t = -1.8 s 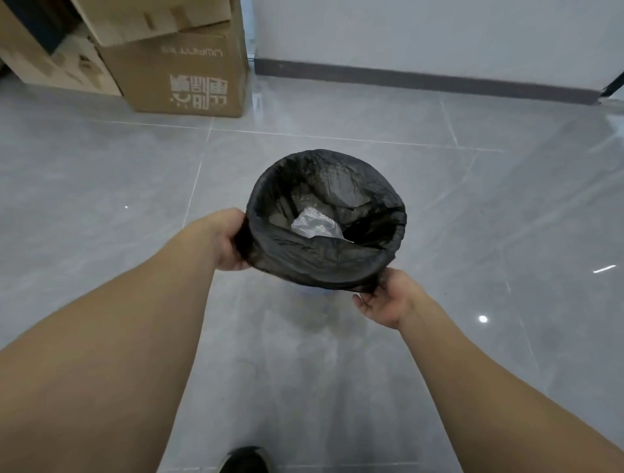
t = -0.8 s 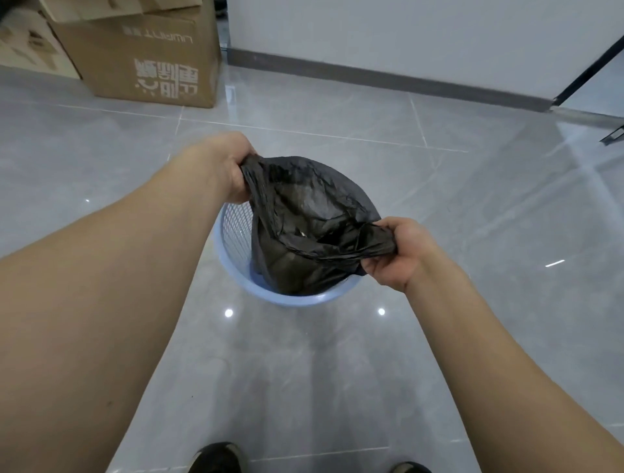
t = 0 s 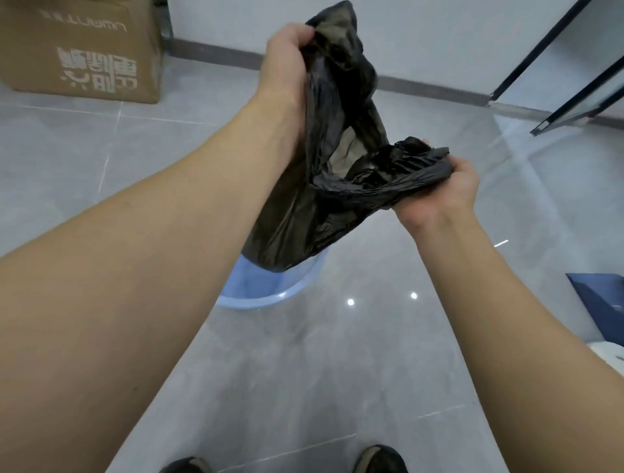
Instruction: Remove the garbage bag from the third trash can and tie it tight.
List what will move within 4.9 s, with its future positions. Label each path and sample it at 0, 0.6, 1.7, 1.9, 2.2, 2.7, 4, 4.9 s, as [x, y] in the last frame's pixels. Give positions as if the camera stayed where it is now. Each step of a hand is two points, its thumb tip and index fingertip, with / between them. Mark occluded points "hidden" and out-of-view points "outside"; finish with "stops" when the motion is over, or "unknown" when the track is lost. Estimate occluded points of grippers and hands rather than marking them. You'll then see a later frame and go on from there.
black garbage bag: [330, 171] [504, 238] [480, 313] [480, 321] [472, 321] [537, 318] [482, 324] [497, 332]
left hand: [319, 43]/[345, 63] [513, 147]/[520, 155] [473, 290]/[468, 288] [485, 295]/[489, 286] [434, 286]/[429, 289] [521, 251]/[517, 249] [456, 301]/[462, 287] [447, 376]/[437, 372]
right hand: [430, 152]/[422, 140] [623, 250]/outside [582, 321]/[606, 300] [538, 331]/[544, 297] [579, 339]/[570, 329] [598, 360]/outside [499, 399]/[505, 429] [536, 322]/[521, 313]

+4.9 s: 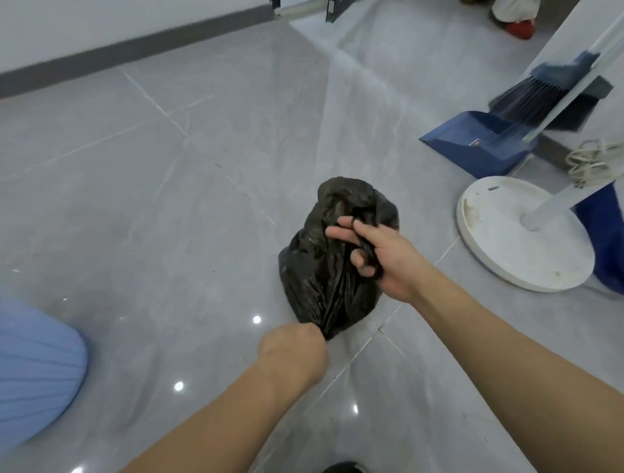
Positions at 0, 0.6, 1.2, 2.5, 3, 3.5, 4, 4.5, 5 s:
black garbage bag: [330, 258] [314, 268] [283, 316] [295, 322] [308, 312] [285, 295] [285, 299] [297, 278] [287, 286]
left hand: [304, 343]/[302, 339] [247, 291]/[235, 303] [263, 262]/[270, 263] [265, 263]/[273, 250] [311, 289]/[301, 280] [234, 246]/[228, 260] [241, 260]/[234, 285] [277, 266]/[266, 279] [251, 245]/[257, 255]
right hand: [356, 223]/[340, 223] [305, 293]/[291, 283] [314, 313]/[322, 311] [300, 271]/[296, 272] [312, 251]/[304, 265] [314, 250]/[342, 265] [327, 268]/[356, 286] [298, 248]/[304, 259] [291, 278]/[303, 275]

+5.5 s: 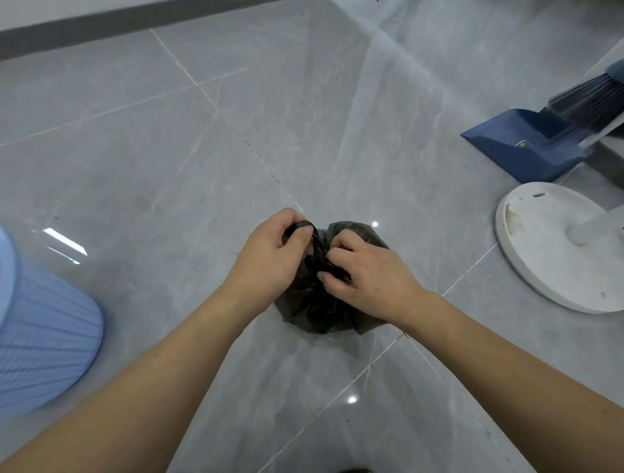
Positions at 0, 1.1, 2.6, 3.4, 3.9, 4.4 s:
black garbage bag: [322, 285] [329, 296] [330, 316] [332, 309] [320, 273] [311, 278]
left hand: [307, 224]/[312, 236] [328, 263]/[329, 258] [310, 266]/[310, 268] [323, 277]/[316, 272] [258, 262]/[251, 283] [253, 261]/[251, 277]
right hand: [321, 273]/[338, 271] [336, 246]/[336, 255] [334, 268]/[327, 261] [332, 266]/[322, 274] [367, 247]/[355, 246] [354, 261]/[345, 259]

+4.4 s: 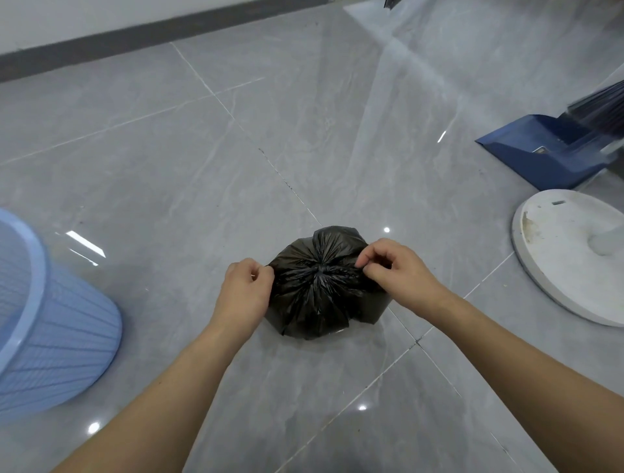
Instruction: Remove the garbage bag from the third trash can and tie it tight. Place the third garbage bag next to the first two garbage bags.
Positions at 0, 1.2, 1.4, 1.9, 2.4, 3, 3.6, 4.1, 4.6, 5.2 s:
black garbage bag: [324, 285] [299, 270] [298, 277] [306, 282] [301, 277] [287, 253] hidden hidden hidden hidden
left hand: [267, 267]/[264, 283] [250, 245]/[262, 252] [240, 247]/[255, 266] [255, 255]/[260, 259] [256, 254]/[268, 256] [234, 223]/[253, 226] unknown
right hand: [367, 268]/[357, 267] [337, 237]/[326, 244] [339, 249]/[337, 257] [337, 241]/[336, 237] [335, 240]/[325, 242] [326, 217]/[314, 219] unknown

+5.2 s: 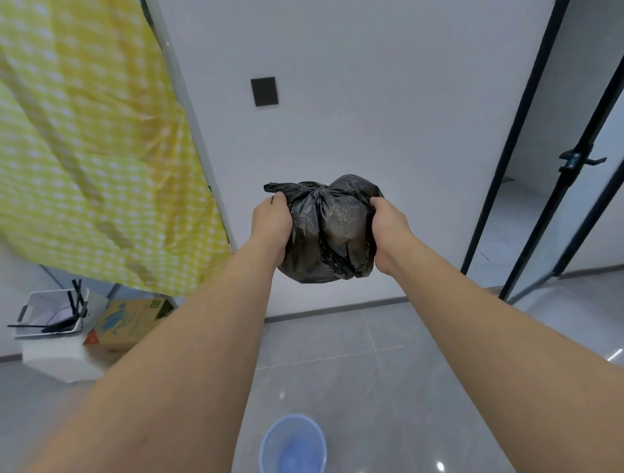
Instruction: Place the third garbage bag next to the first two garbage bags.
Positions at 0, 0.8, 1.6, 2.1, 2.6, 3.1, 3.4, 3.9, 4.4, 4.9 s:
black garbage bag: [328, 230] [314, 275] [336, 402] outside outside hidden hidden hidden hidden hidden
left hand: [281, 197]/[295, 207] [271, 245]/[285, 254] [309, 366]/[316, 377] [414, 454]/[419, 471] outside unknown
right hand: [366, 203]/[350, 204] [347, 253]/[334, 254] [364, 391]/[351, 387] outside outside unknown

